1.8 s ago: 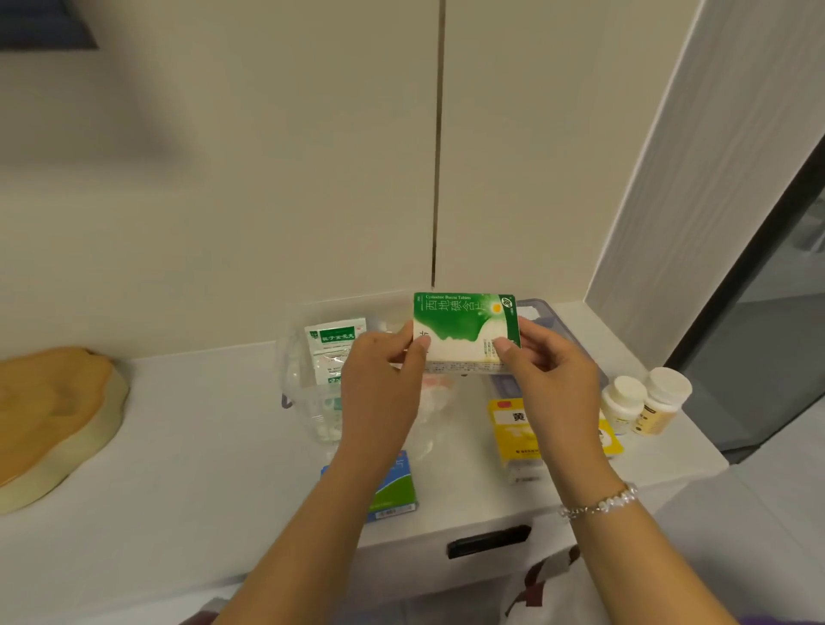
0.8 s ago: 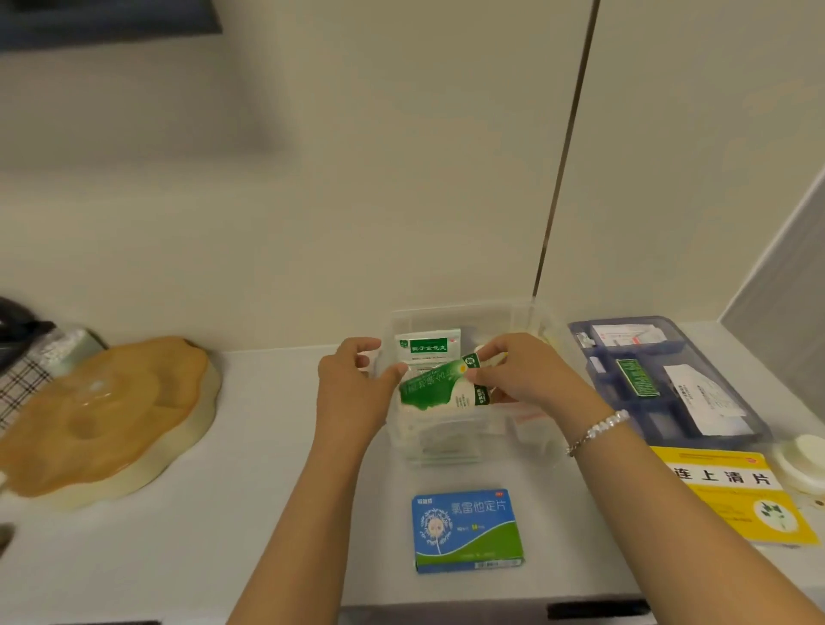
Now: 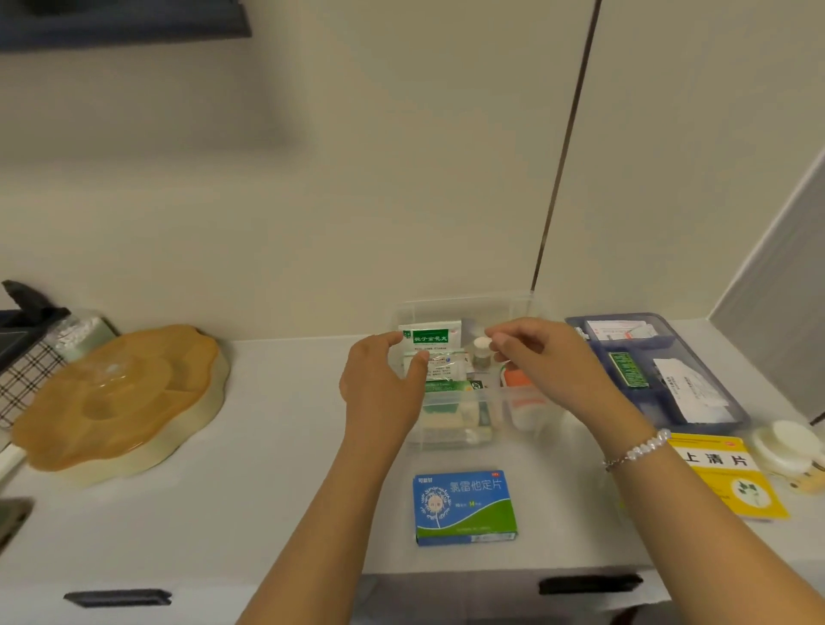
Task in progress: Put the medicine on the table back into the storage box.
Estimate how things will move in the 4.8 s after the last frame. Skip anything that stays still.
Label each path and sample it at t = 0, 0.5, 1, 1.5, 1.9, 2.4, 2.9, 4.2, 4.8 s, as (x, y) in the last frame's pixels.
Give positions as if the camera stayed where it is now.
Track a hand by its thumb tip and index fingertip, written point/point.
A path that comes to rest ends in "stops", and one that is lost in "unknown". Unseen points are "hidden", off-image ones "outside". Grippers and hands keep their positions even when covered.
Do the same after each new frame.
yellow medicine box: (722, 474) (722, 474) (725, 490) (716, 417) (594, 379) (488, 340) (449, 370) (475, 398) (475, 398)
white medicine box with green landscape picture: (712, 521) (712, 521) (712, 521) (712, 521) (712, 521) (712, 521) (712, 521) (712, 521) (705, 492)
left hand: (420, 348)/(400, 328) (581, 423)/(586, 426) (640, 476)/(653, 467) (607, 406)/(595, 371) (515, 360)/(500, 336) (430, 338)/(423, 321) (404, 359)/(384, 340) (630, 458)/(620, 446) (651, 480)/(647, 457)
right hand: (495, 336)/(482, 333) (647, 407)/(638, 394) (715, 474)/(719, 457) (717, 402)/(734, 368) (643, 381)/(644, 331) (534, 340)/(540, 306) (477, 351)/(481, 347) (671, 450)/(665, 438) (685, 481)/(708, 497)

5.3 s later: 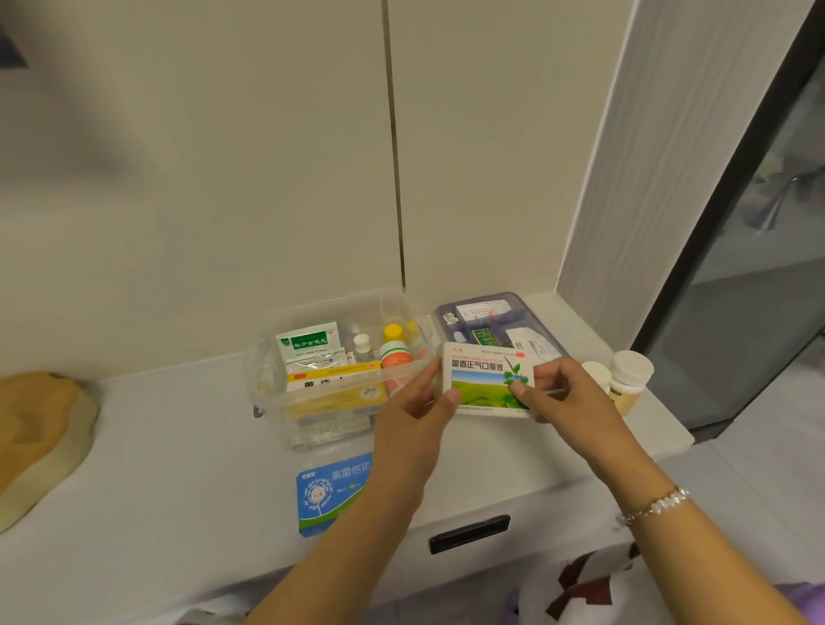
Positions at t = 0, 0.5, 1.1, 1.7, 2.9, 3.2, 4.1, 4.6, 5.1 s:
white medicine box with green landscape picture: (487, 379) (395, 337) (314, 336) (309, 372) (301, 373) stops
white pill bottle with blue-striped label: (596, 378) (596, 378) (596, 378) (596, 378) (596, 378) (588, 387) (447, 348) (323, 325) (368, 343)
white pill bottle with tan label: (628, 381) (628, 381) (628, 381) hidden hidden (628, 385) (533, 359) (385, 317) (395, 322)
left hand: (459, 391)/(453, 360) (362, 354)/(351, 321) (266, 355)/(258, 338) (255, 375)/(245, 354) (545, 381)/(543, 362) (603, 377)/(605, 352) (438, 299)/(439, 279) (305, 290)/(296, 272) (365, 305)/(365, 305)
right hand: (511, 379)/(528, 374) (433, 343)/(441, 315) (342, 320)/(351, 304) (336, 347)/(353, 360) (622, 350)/(604, 335) (647, 369)/(627, 346) (556, 327)/(540, 305) (397, 292)/(391, 272) (397, 294)/(392, 282)

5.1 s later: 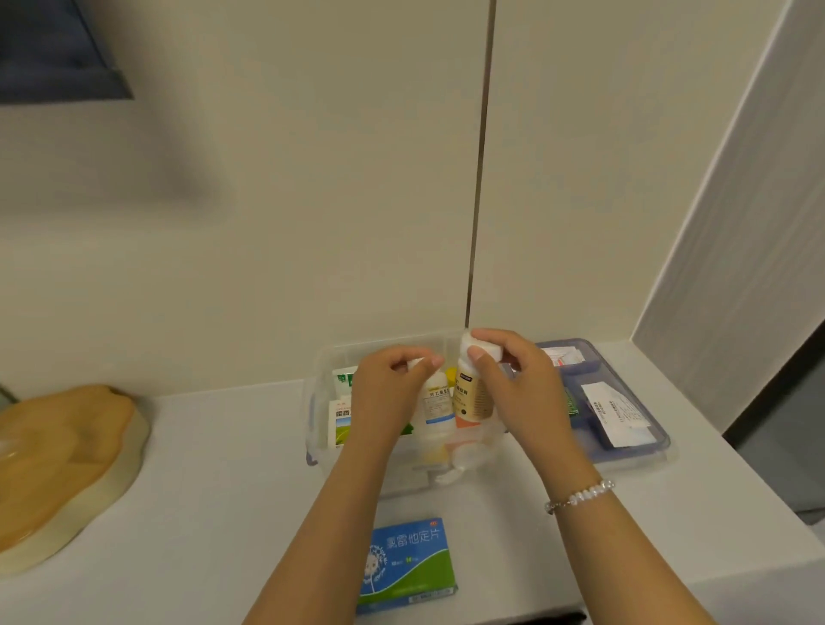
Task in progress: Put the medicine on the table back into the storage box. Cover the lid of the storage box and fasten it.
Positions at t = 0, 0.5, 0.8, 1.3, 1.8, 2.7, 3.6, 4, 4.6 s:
white pill bottle with blue-striped label: (434, 393) (434, 408) (433, 411) (433, 413) (434, 414) (436, 416) (436, 416) (436, 416) hidden
white pill bottle with tan label: (474, 380) (470, 393) (463, 397) (460, 401) (481, 403) (481, 403) (481, 403) (481, 403) hidden
purple compartment tray: (594, 401) (594, 401) (594, 401) (594, 401) (594, 401) (581, 399) (605, 390) (600, 354) (447, 363)
left hand: (437, 353)/(438, 354) (439, 386)/(439, 373) (436, 404)/(430, 377) (434, 376)/(434, 367) (478, 362)/(484, 355) (580, 452)/(575, 448) (602, 434)/(605, 436) (605, 408)/(597, 399) (373, 345)/(324, 329)
right hand: (476, 346)/(470, 331) (458, 357)/(454, 352) (446, 363)/(447, 357) (468, 375)/(451, 370) (532, 372)/(519, 363) (616, 453)/(617, 448) (641, 415)/(658, 421) (642, 390)/(660, 389) (530, 380)/(533, 353)

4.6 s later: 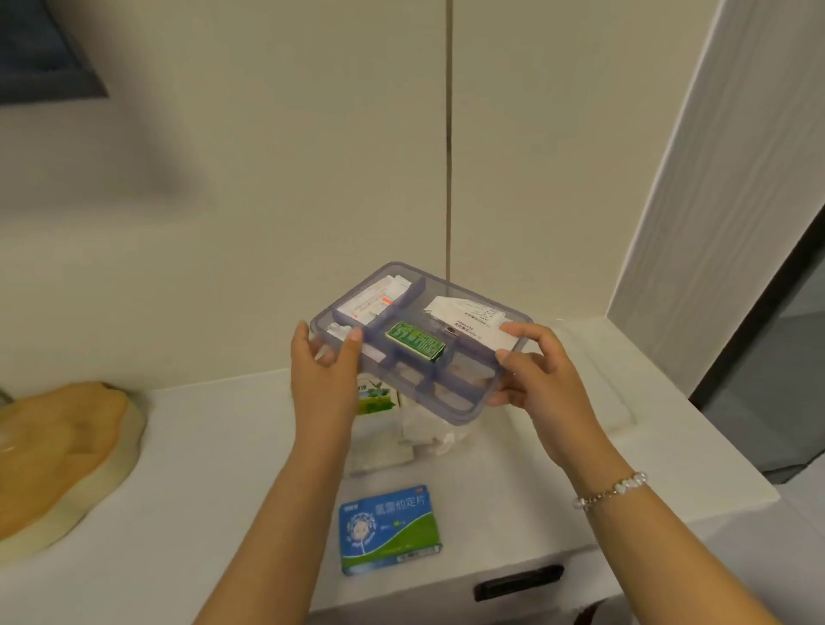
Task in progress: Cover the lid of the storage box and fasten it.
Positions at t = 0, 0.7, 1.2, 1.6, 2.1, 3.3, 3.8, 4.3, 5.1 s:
purple compartment tray: (421, 339) (379, 352) (386, 358) (385, 361) stops
clear lid with purple handle: (583, 380) (583, 380) (583, 380) (583, 380) (583, 380) (596, 374) (626, 417) (564, 460) (422, 380)
left hand: (351, 326)/(305, 314) (284, 355)/(286, 381) (299, 361)/(296, 383) (301, 372)/(291, 373) (377, 366)/(383, 363) (569, 376)/(561, 340) (569, 350)/(556, 336) (493, 373)/(500, 356) (321, 359)/(318, 327)
right hand: (498, 351)/(500, 326) (459, 336)/(448, 315) (465, 332)/(446, 326) (466, 343)/(452, 322) (504, 368)/(497, 368) (622, 365)/(620, 367) (584, 369)/(589, 324) (610, 336)/(606, 314) (516, 338)/(519, 331)

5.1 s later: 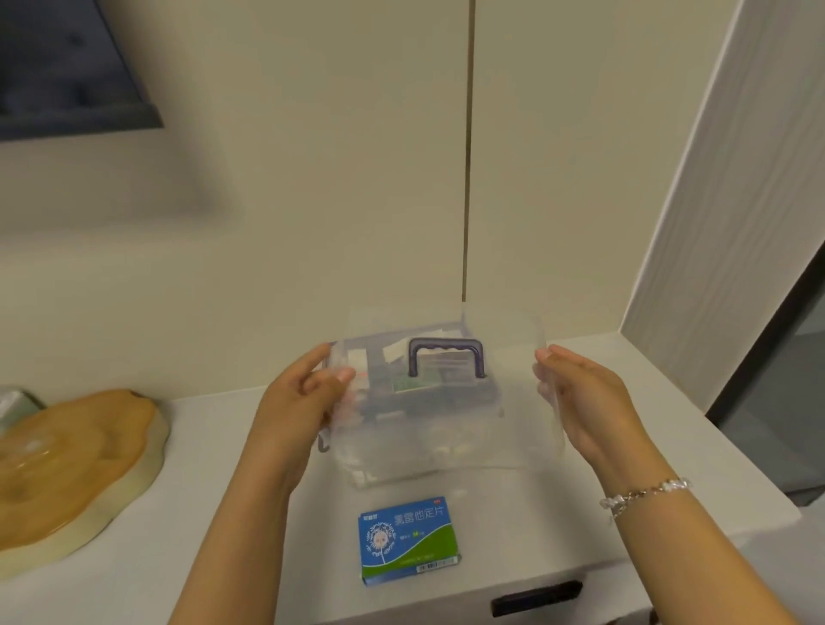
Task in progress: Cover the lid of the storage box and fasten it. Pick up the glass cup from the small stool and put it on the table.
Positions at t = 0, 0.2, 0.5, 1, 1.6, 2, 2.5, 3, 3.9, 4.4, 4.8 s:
purple compartment tray: (412, 374) (412, 374) (412, 374) (412, 374) (412, 374) (412, 374) (407, 362) (403, 356) (394, 347) stops
clear lid with purple handle: (445, 390) (422, 378) (409, 366) (415, 371) (414, 372) (413, 372) (410, 358) (401, 350) (393, 341) stops
clear plastic storage box: (415, 441) (415, 441) (415, 441) (415, 441) (415, 441) (411, 436) (412, 421) (407, 416) (403, 399) stops
left hand: (348, 369)/(345, 338) (315, 355)/(308, 350) (308, 357)/(323, 374) (324, 372)/(307, 368) (329, 372)/(327, 380) (327, 374)/(336, 364) (330, 371)/(305, 358) (335, 370)/(313, 358) outside outside outside
right hand: (535, 351)/(537, 344) (507, 355)/(507, 336) (484, 347)/(491, 316) (482, 353)/(485, 332) (483, 352)/(479, 357) (483, 352)/(481, 336) (466, 356)/(487, 332) (469, 355)/(479, 333) outside outside outside

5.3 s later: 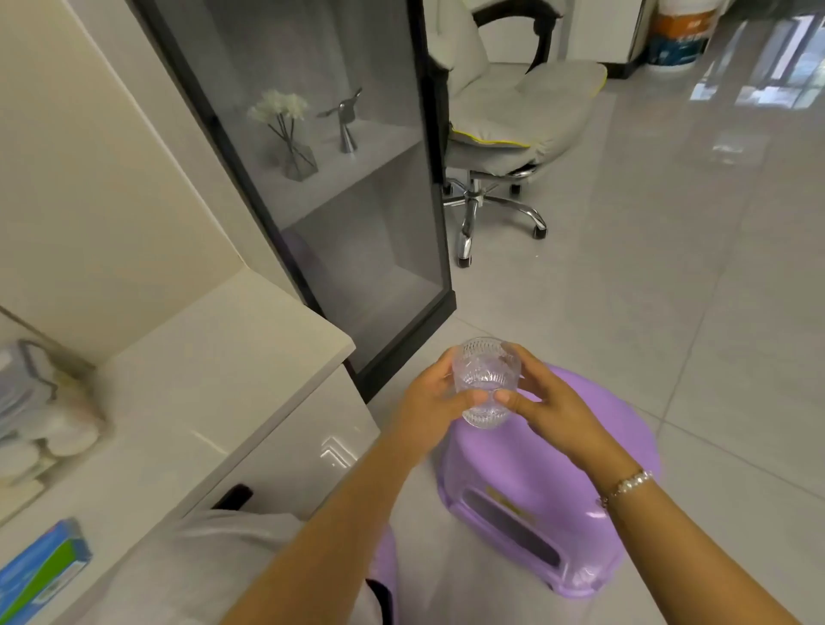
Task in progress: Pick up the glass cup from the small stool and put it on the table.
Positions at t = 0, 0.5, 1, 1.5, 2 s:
ribbed glass cup: (486, 381) (202, 391) outside (5, 496) (30, 496)
left hand: (492, 389)/(486, 354) (234, 387)/(215, 337) outside (41, 489)/(11, 451) (54, 489)/(29, 455)
right hand: (491, 388)/(498, 341) (242, 384)/(233, 325) (2, 483)/outside (42, 491)/(20, 448) (56, 489)/(65, 433)

